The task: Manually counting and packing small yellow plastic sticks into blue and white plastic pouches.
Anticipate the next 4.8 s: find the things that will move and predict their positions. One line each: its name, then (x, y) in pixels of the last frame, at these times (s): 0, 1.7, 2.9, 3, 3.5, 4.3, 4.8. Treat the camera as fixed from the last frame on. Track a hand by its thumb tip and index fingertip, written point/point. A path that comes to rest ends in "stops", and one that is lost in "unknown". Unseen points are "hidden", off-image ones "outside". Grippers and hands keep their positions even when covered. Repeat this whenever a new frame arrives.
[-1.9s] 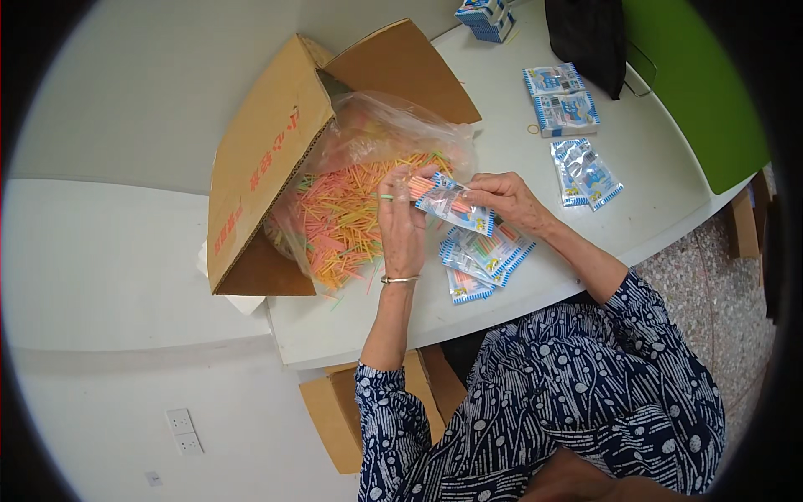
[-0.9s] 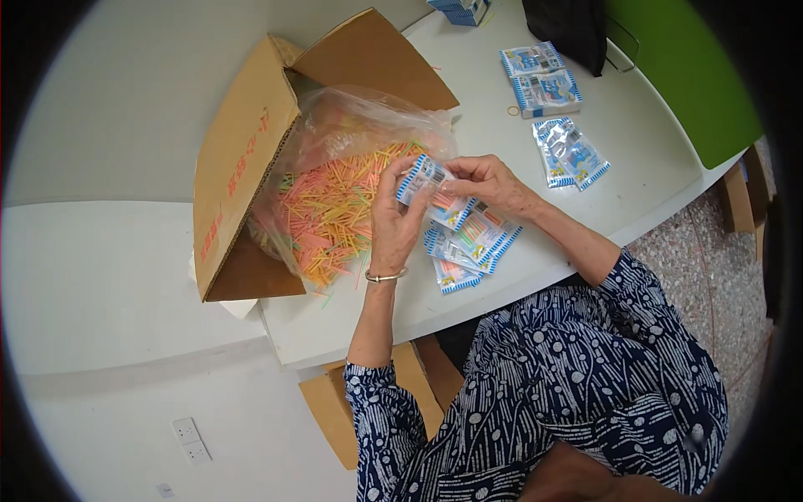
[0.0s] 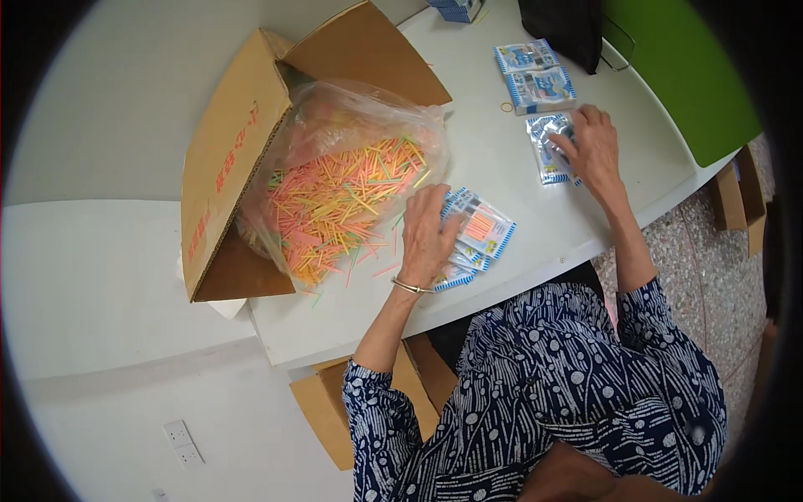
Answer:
blue and white plastic pouch: (568, 151) (452, 170) (451, 198) (451, 200) (454, 204) stops
bunch of yellow and pink plastic sticks: hidden (340, 145) (364, 158) (374, 160) (385, 162) (368, 180) (379, 177)
left hand: (458, 215)/(446, 188) (351, 157)/(348, 156) (360, 148)/(376, 148) (370, 149)/(387, 151) (386, 152)/(403, 158) (362, 170)/(389, 166) (384, 168)/(410, 170)
right hand: (559, 132)/(573, 117) (452, 159)/(466, 173) (445, 193)/(453, 205) (445, 195)/(450, 206) (449, 201)/(449, 210) stops

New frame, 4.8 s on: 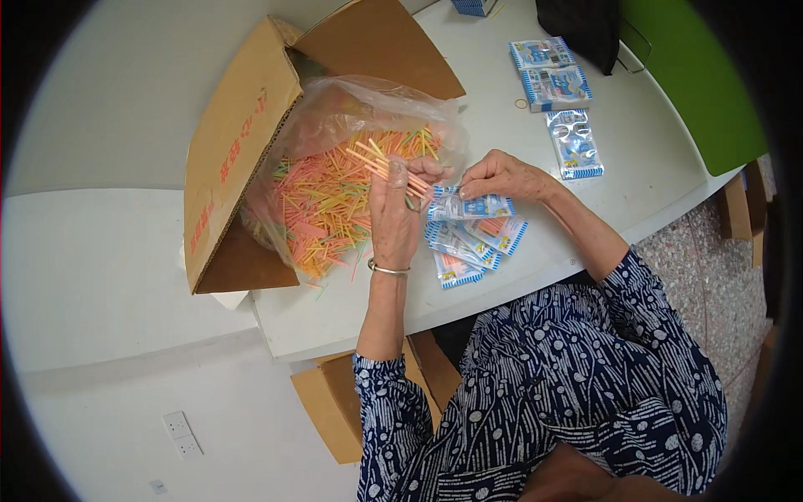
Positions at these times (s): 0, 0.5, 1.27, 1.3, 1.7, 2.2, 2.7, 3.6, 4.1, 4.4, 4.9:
blue and white plastic pouch: (468, 205) (467, 205) (461, 198) (461, 200) (462, 199) (459, 195) (461, 198) (459, 203) (457, 204) (461, 201) (454, 190)
bunch of yellow and pink plastic sticks: (390, 171) (404, 172) (380, 173) (383, 169) (396, 164) (373, 174) (358, 176) (367, 175) (382, 176) (400, 169) (432, 182)
left hand: (396, 161)/(422, 164) (416, 166)/(436, 167) (388, 167)/(410, 168) (394, 163)/(416, 168) (407, 159)/(434, 161) (365, 166)/(392, 157) (345, 167)/(370, 159) (355, 163)/(381, 157) (386, 164)/(411, 162) (408, 162)/(430, 163) (438, 181)/(422, 158)
right hand: (463, 194)/(462, 201) (463, 198)/(463, 206) (456, 190)/(452, 195) (457, 191)/(452, 196) (456, 185)/(447, 188) (456, 186)/(452, 189) (457, 189)/(455, 194) (456, 193)/(453, 203) (457, 191)/(456, 199) (457, 189)/(454, 195) (459, 178)/(451, 180)

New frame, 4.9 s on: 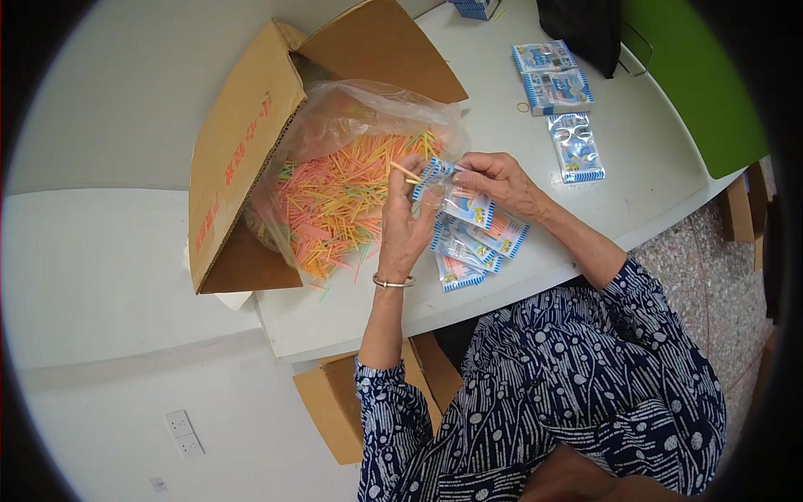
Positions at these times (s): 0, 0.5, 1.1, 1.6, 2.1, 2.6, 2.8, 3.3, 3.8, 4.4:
blue and white plastic pouch: (454, 193) (464, 161) (455, 173) (448, 193) (448, 203) (450, 209) (449, 214) (451, 212) (455, 210) (454, 217)
bunch of yellow and pink plastic sticks: (433, 186) (469, 167) (462, 178) hidden hidden hidden hidden hidden hidden hidden
small bunch of yellow and pink plastic sticks: hidden hidden hidden (392, 204) (365, 171) (381, 168) (406, 179) (415, 180) (395, 177) (406, 184)
left hand: (438, 184)/(423, 162) (422, 185)/(423, 169) (399, 209)/(391, 208) (398, 221)/(394, 208) (377, 177)/(345, 150) (385, 171)/(357, 146) (407, 178)/(390, 154) (419, 180)/(407, 160) (391, 175)/(371, 149) (405, 181)/(395, 160)
right hand: (459, 181)/(452, 183) (469, 171)/(459, 169) (461, 179)/(453, 179) (455, 200)/(447, 198) (456, 205)/(451, 208) (454, 210)/(450, 214) (454, 214)/(449, 217) (455, 213)/(455, 218) (459, 210)/(459, 221) (461, 217)/(460, 231)

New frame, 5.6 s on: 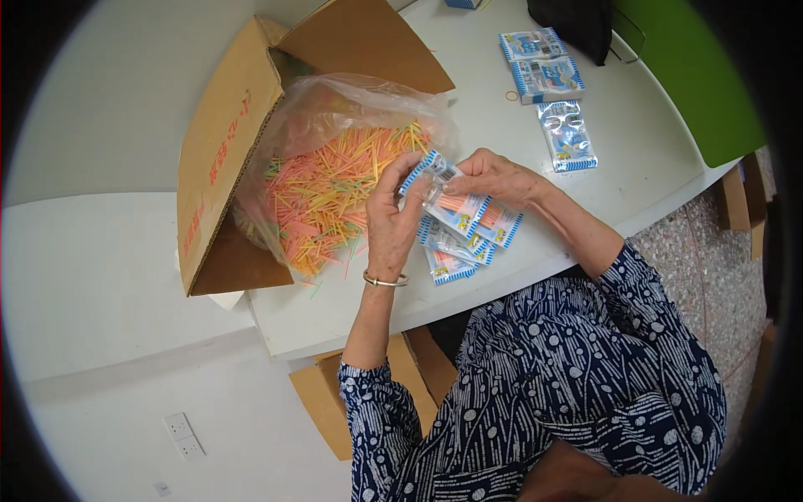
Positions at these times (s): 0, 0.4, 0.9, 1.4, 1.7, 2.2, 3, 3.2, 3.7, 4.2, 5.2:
blue and white plastic pouch: (444, 193) (445, 200) (443, 190) (444, 195) (447, 200) (471, 207) (486, 196) stops
blue and white plastic pouch: (567, 137) (567, 137) (567, 137) (567, 137) (567, 137) (567, 137) (552, 129) (552, 128) (562, 129) (563, 117) (351, 150)
small bunch of yellow and pink plastic sticks: (453, 203) (454, 208) (448, 196) (450, 200) (451, 204) (480, 214) (494, 188) (494, 188) (494, 188) (494, 188) hidden
bunch of pink and yellow plastic sticks: hidden hidden hidden hidden hidden hidden hidden hidden hidden (346, 155) (397, 211)
left hand: (424, 180)/(419, 158) (440, 184)/(426, 156) (432, 187)/(411, 158) (443, 181)/(418, 150) (445, 182)/(425, 153) (464, 199)/(445, 174) (370, 159)/(364, 151) (369, 162)/(359, 154) (367, 164)/(361, 159) (359, 158)/(352, 154) (398, 176)/(408, 177)
right hand: (449, 192)/(440, 200) (451, 208)/(453, 215) (454, 200)/(444, 201) (451, 207)/(449, 209) (452, 213)/(452, 216) (522, 141)/(536, 123) (563, 131)/(575, 119) (566, 126)/(573, 118) (575, 126)/(586, 103) (579, 117)/(581, 110) (368, 137)/(361, 142)

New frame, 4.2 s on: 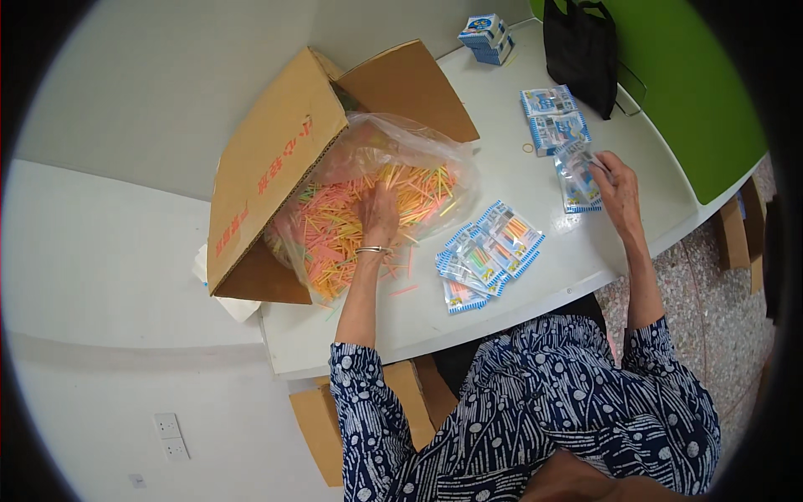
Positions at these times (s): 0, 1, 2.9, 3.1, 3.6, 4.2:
blue and white plastic pouch: (578, 169) (399, 183) (462, 231) (461, 229) (465, 232) (459, 240)
bunch of pink and yellow plastic sticks: (380, 188) (425, 245) (404, 205) (396, 212) (432, 208) (464, 245)
left hand: (392, 192)/(385, 188) (430, 212)/(438, 215) (417, 198)/(436, 197) (413, 200)/(430, 195) (430, 206)/(436, 193) (444, 221)/(443, 200)
right hand: (592, 169)/(594, 163) (408, 174)/(400, 178) (464, 229)/(454, 234) (467, 229)/(457, 234) (466, 226)/(457, 232) (462, 248)/(460, 252)

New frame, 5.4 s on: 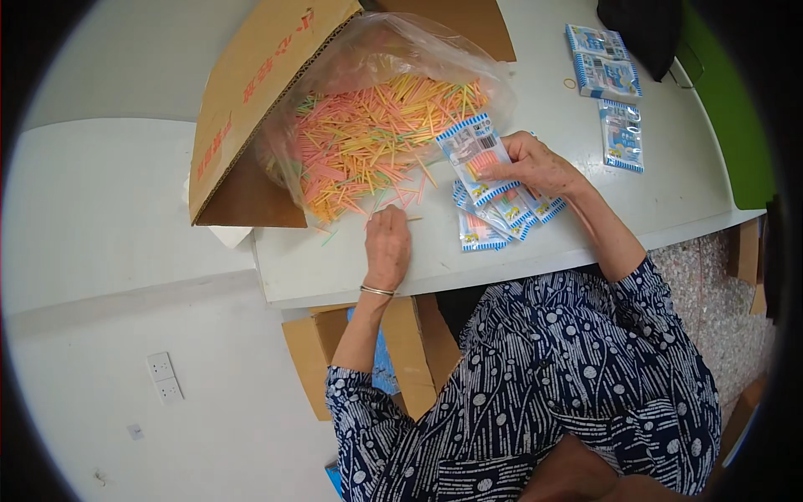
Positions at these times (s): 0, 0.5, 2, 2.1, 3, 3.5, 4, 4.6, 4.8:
blue and white plastic pouch: (478, 159) (476, 165) (493, 181) (504, 169) (539, 181) stops
blue and white plastic pouch: (621, 136) (621, 136) (621, 136) (621, 136) (627, 128) (600, 127) (514, 131) (493, 137) (490, 143)
bunch of pink and yellow plastic sticks: (483, 164) (482, 171) (492, 191) (505, 180) (540, 185) stops
bunch of yellow and orange plastic sticks: hidden hidden hidden hidden hidden hidden (391, 93) (399, 106) (412, 106)
left hand: (400, 229)/(403, 219) (396, 205)/(398, 191) (475, 171)/(478, 149) (490, 165)/(488, 146) (412, 121)/(401, 105) (419, 97)/(409, 84) (407, 105)/(399, 86) (410, 103)/(411, 105) (413, 91)/(430, 95)
right hand: (481, 174)/(482, 175) (483, 177)/(483, 182) (488, 187)/(494, 197) (512, 173)/(516, 167) (634, 128)/(639, 114) (602, 138)/(600, 131) (525, 132)/(529, 137) (499, 132)/(494, 133) (495, 139)/(486, 142)

